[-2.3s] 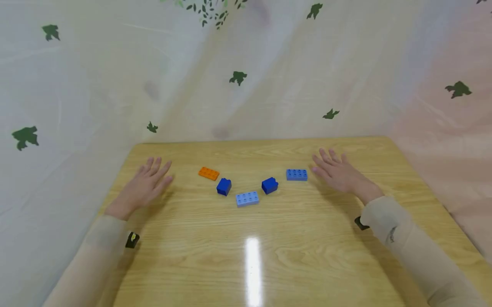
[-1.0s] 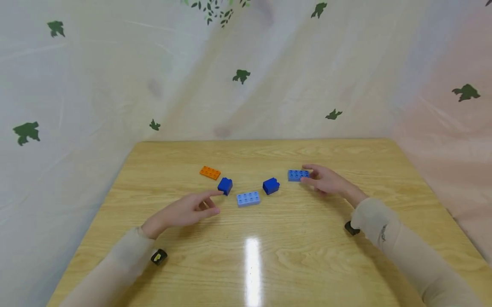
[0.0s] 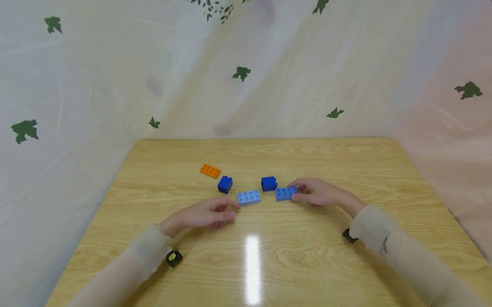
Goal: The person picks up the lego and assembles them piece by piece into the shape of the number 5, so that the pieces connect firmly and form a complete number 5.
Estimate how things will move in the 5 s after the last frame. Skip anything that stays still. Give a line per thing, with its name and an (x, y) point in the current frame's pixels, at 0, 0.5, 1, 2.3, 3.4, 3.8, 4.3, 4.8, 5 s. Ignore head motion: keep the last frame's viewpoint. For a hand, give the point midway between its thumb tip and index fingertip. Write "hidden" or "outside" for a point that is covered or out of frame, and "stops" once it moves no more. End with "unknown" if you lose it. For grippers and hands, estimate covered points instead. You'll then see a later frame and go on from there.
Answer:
medium blue 2x4 lego plate: (286, 194) (278, 199) (265, 204) (259, 203) stops
light blue 2x4 lego brick: (248, 198) (249, 195) (251, 188) stops
left hand: (238, 212) (247, 207) (250, 202) stops
right hand: (291, 193) (282, 199) (271, 203) (264, 203) (274, 177) (272, 179) (271, 183) stops

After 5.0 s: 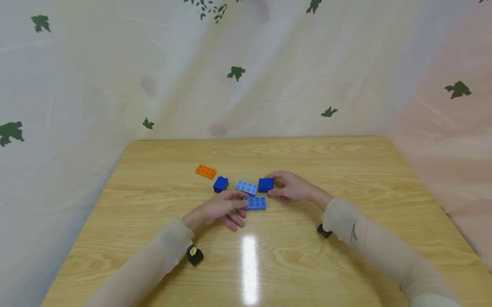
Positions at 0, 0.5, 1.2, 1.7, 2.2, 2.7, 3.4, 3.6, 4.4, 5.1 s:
dark blue 2x2 lego brick: (266, 185) (269, 188) (271, 190) (268, 194) (264, 197) stops
right hand: (267, 186) (269, 189) (272, 191) (267, 195) (263, 197) stops

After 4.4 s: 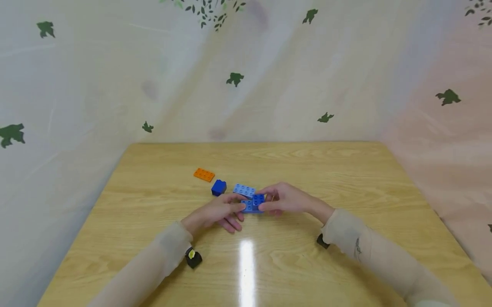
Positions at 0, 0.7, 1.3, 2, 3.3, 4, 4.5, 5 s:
right hand: (258, 201) (258, 200) (259, 199) (258, 199) (257, 199) (258, 199) (256, 186) (252, 188)

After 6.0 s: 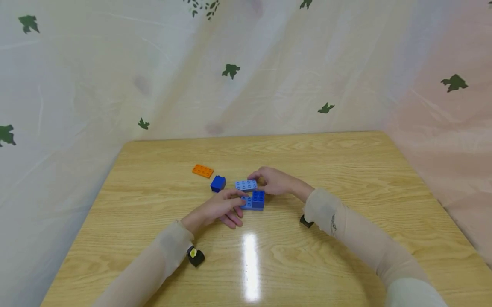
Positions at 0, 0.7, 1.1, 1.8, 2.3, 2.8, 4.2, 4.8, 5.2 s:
left hand: (247, 200) (247, 199) (247, 197) (247, 198) (247, 197) (247, 186) stops

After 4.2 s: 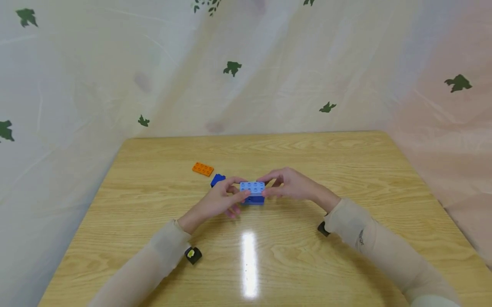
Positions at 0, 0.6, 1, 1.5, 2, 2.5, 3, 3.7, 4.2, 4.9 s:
dark blue 2x2 lego brick: (218, 179) (218, 179) (218, 179) (218, 179) (218, 179) (218, 179) (218, 179) (219, 182) (225, 180) (231, 168)
left hand: (250, 188) (250, 188) (251, 188) (250, 192) (230, 177) (227, 180) (227, 182) (228, 182) (231, 179) (237, 166)

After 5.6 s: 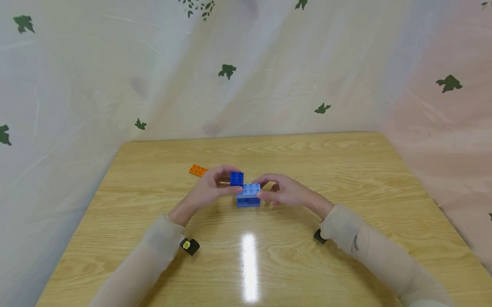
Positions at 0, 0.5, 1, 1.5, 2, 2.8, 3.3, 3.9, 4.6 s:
left hand: (242, 181) (244, 183) (246, 185) (246, 186) (246, 186) (247, 188) (246, 186) (215, 180) (197, 167)

